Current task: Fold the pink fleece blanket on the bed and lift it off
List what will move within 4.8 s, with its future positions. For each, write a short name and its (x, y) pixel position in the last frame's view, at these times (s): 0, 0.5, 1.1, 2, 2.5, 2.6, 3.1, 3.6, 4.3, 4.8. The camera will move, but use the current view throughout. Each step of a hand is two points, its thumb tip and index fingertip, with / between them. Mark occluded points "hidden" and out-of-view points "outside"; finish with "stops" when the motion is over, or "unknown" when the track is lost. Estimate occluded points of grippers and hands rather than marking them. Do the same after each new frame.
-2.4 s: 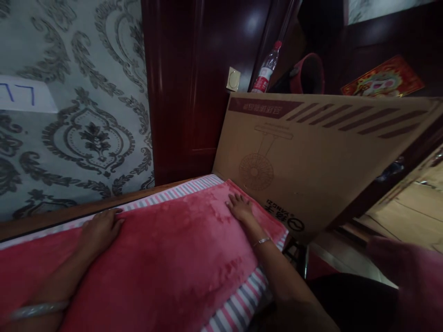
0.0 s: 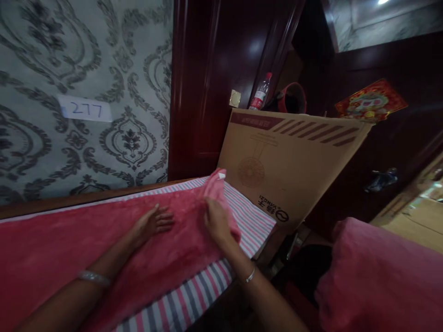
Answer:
pink fleece blanket: (118, 251) (88, 266) (72, 278) (51, 289) (47, 288) (47, 288) (47, 291) (38, 300) (25, 311) (37, 298)
left hand: (159, 205)/(170, 210) (163, 214)/(157, 206) (162, 208)/(155, 193) (141, 213)/(135, 201) (140, 214)/(136, 201) (139, 213)/(135, 201) (183, 233)/(175, 216) (168, 244)/(160, 225) (135, 228)/(132, 237) (144, 197)/(140, 203)
right hand: (209, 213)/(202, 204) (178, 262)/(166, 247) (179, 271)/(169, 260) (156, 298)/(138, 293) (144, 293)/(140, 259) (139, 307)/(131, 274) (179, 205)/(178, 195) (177, 210)/(177, 201) stops

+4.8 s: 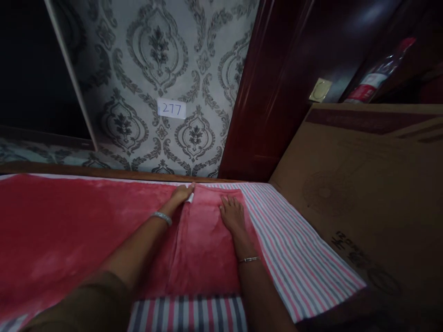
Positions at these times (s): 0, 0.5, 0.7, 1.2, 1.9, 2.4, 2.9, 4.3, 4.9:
pink fleece blanket: (128, 231) (144, 224) (144, 225) (143, 228) (141, 226) (144, 223) (141, 225) (144, 225) (132, 229)
left hand: (197, 184)/(193, 188) (199, 183)/(197, 188) (194, 185)/(191, 187) (192, 186)/(191, 186) (207, 256)/(216, 221) (199, 289)/(211, 243) (209, 259)/(216, 231) (214, 262)/(218, 229) (211, 262)/(211, 227)
right hand: (222, 206)/(222, 197) (231, 191)/(231, 188) (228, 192)/(232, 188) (228, 194)/(233, 189) (243, 232)/(246, 218) (242, 248)/(248, 228) (237, 241)/(234, 229) (288, 326)/(270, 316) (232, 219)/(238, 209)

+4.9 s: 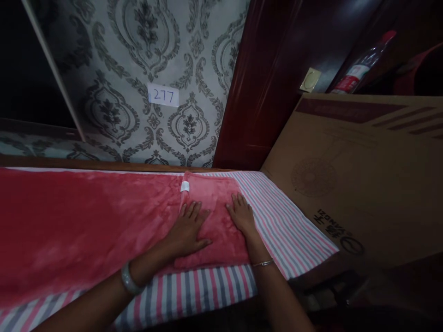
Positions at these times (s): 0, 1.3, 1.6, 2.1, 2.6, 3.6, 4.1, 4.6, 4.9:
pink fleece blanket: (130, 219) (134, 218) (135, 219) (140, 217) (143, 214) (150, 213) (111, 231) stops
left hand: (210, 243)/(208, 213) (206, 189)/(198, 178) (209, 200)/(201, 183) (205, 204)/(197, 188) unknown
right hand: (227, 205)/(232, 196) (225, 185)/(230, 178) (221, 199)/(226, 188) (220, 184)/(217, 180) (216, 182)/(215, 182) (274, 221)/(277, 231) (283, 252)/(277, 242) (233, 242)/(234, 223) (232, 244)/(234, 225)

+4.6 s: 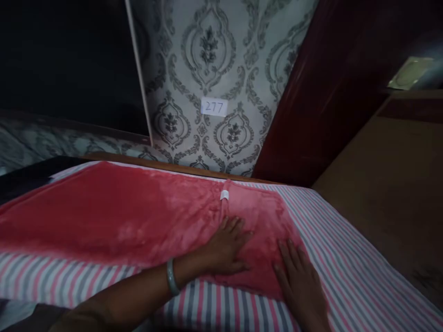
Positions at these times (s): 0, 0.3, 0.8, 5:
pink fleece blanket: (166, 219) (166, 219) (166, 219) (189, 228)
left hand: (250, 273)/(253, 233) (249, 271)/(251, 235) (227, 261)/(232, 229) (162, 258)/(175, 248)

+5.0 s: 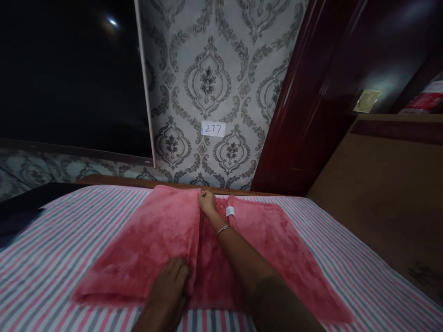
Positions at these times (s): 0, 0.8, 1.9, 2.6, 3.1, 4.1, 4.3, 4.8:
pink fleece blanket: (201, 251) (209, 248) (208, 249) (209, 247) (205, 252) (206, 238) (204, 237) (199, 248)
left hand: (179, 288)/(193, 276) (201, 292)/(214, 280) (234, 297)/(246, 279) (231, 298)/(241, 287) (236, 230)/(244, 224) (236, 214)/(237, 205) stops

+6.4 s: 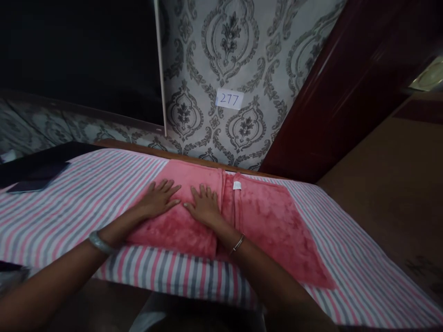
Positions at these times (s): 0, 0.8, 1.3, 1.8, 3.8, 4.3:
pink fleece blanket: (220, 219) (221, 216) (216, 214) (215, 214) (187, 200) (181, 202)
left hand: (178, 197)/(180, 183) (176, 197)/(177, 185) (241, 264)/(257, 246) (236, 266)/(252, 251) unknown
right hand: (183, 201)/(192, 185) (191, 248)/(194, 221) (316, 253)/(319, 241) (315, 258)/(321, 244) (205, 230)/(189, 203) (183, 242)/(166, 222)

